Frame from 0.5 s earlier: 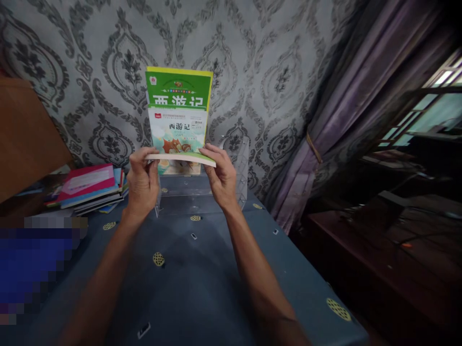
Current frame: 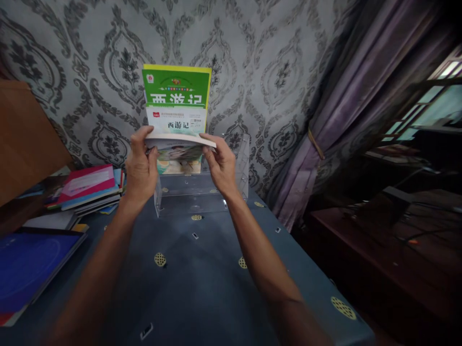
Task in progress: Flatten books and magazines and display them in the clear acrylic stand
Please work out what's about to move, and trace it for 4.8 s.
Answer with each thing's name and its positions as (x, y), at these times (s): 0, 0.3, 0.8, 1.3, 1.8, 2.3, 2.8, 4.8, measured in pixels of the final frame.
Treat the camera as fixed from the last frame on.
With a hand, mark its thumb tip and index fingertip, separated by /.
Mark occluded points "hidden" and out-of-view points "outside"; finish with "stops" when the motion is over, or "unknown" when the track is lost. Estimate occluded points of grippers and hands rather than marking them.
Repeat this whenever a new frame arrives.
left hand: (158, 149)/(151, 128) (165, 132)/(156, 111) (160, 133)/(157, 112) (155, 142)/(150, 126) (154, 144)/(152, 138) (154, 149)/(155, 146) (155, 150)/(156, 148) (162, 131)/(152, 111)
right hand: (205, 147)/(196, 135) (202, 134)/(196, 123) (198, 135)/(194, 130) (195, 146)/(194, 145) (193, 151)/(192, 151) (197, 152)/(198, 148) (198, 153)/(199, 151) (195, 126)/(200, 116)

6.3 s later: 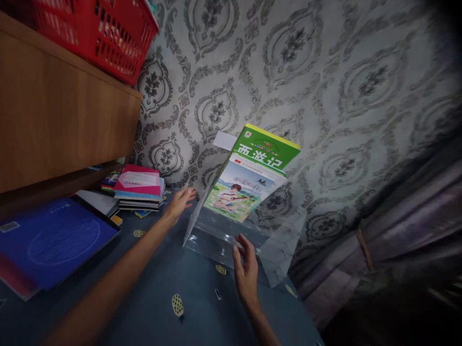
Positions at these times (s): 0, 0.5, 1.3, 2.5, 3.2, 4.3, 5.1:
blue notice booklet: (58, 240) (58, 240) (58, 240) (91, 249) (143, 293) (150, 315) (151, 303)
black glossy magazine: hidden hidden hidden (45, 271) (74, 268) (66, 251) (72, 229)
left hand: (192, 187)/(195, 188) (188, 186)/(189, 188) (149, 206)/(147, 193) (129, 234)/(115, 215) (165, 308)/(170, 283) (97, 276)/(118, 247) (116, 292)/(130, 274)
right hand: (236, 246)/(239, 234) (224, 261)/(223, 250) (219, 262)/(215, 254) (220, 263)/(213, 256) (180, 300)/(175, 280) (168, 326)/(164, 306) (173, 318)/(165, 304)

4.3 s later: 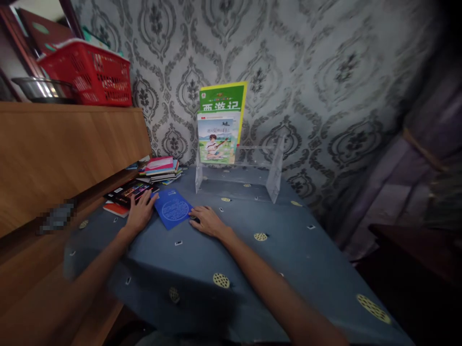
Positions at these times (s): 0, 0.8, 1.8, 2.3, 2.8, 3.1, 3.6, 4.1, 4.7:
blue notice booklet: (173, 209) (176, 209) (192, 185) (194, 185) (187, 187) (189, 183) (189, 182) (194, 183) (195, 190)
left hand: (150, 205)/(156, 194) (161, 211)/(168, 208) (184, 191)/(189, 194) (186, 191)/(187, 206) (182, 171)/(190, 182) (183, 172)/(191, 179) (183, 177)/(186, 182) (188, 183)/(190, 186) (193, 193)/(189, 184)
right hand: (190, 221)/(187, 216) (193, 218)/(187, 214) (198, 202)/(204, 213) (203, 198)/(208, 212) (200, 199)/(201, 211) (201, 198)/(203, 211) (202, 197)/(203, 210) (208, 193)/(207, 200) (202, 197)/(205, 188)

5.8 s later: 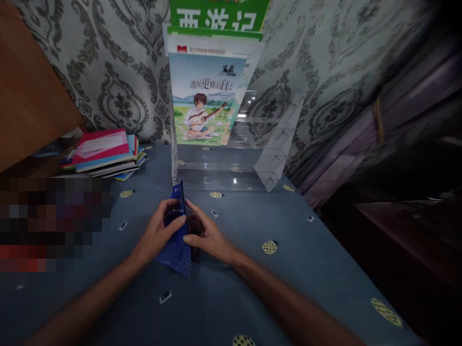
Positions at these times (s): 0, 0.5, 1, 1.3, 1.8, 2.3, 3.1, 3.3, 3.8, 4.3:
blue notice booklet: (175, 232) (176, 230) (176, 224) (183, 243) (181, 246) (183, 247) (183, 250) (183, 250) (186, 245) (184, 244)
left hand: (186, 214)/(182, 202) (175, 210)/(175, 200) (166, 203)/(160, 192) (158, 200)/(152, 191) (159, 227)/(160, 198) (157, 233)/(157, 198) (173, 227)/(180, 212) (172, 226)/(180, 214) (172, 229)/(183, 219) (190, 265)/(221, 269)
right hand: (182, 238)/(183, 198) (186, 226)/(183, 202) (190, 220)/(185, 208) (191, 222)/(185, 219) (179, 229)/(169, 221) (146, 244)/(145, 217) (174, 229)/(171, 208) (181, 243)/(176, 218) (215, 244)/(207, 218) (221, 238)/(211, 217)

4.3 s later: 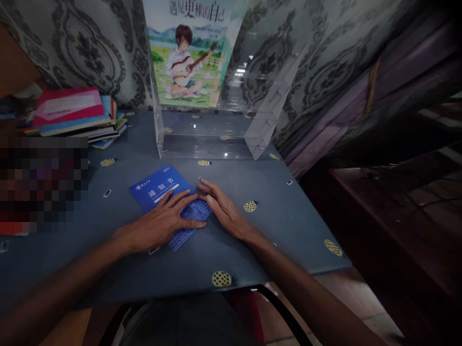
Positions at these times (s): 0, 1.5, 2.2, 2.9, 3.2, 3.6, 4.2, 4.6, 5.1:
blue notice booklet: (170, 205) (167, 212) (152, 209) (156, 209) (156, 209) (156, 209) (156, 209) (156, 209) (157, 213)
left hand: (178, 224)/(206, 225) (155, 221)/(167, 225) (106, 176)/(114, 177) (134, 194)/(142, 190) (121, 186)/(134, 177) (121, 186)/(133, 179) (125, 188)/(133, 180) (128, 189)/(135, 184) (138, 193)/(129, 193)
right hand: (206, 198)/(198, 180) (180, 196)/(185, 191) (159, 234)/(152, 223) (184, 198)/(182, 186) (144, 207)/(133, 205) (139, 233)/(114, 242) (186, 230)/(171, 228) (188, 192)/(178, 187) (147, 261)/(146, 219)

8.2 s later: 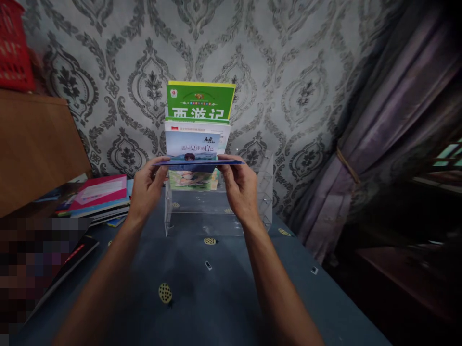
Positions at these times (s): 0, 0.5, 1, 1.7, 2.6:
blue notice booklet: (197, 164) (196, 167) (199, 172) (195, 162) (193, 147)
left hand: (170, 162)/(172, 161) (172, 167)/(174, 165) (175, 173)/(177, 168) (171, 163)/(171, 168) (168, 155)/(168, 160)
right hand: (223, 163)/(215, 160) (220, 165)/(213, 162) (213, 168)/(208, 164) (214, 167)/(212, 173) (217, 170)/(211, 165)

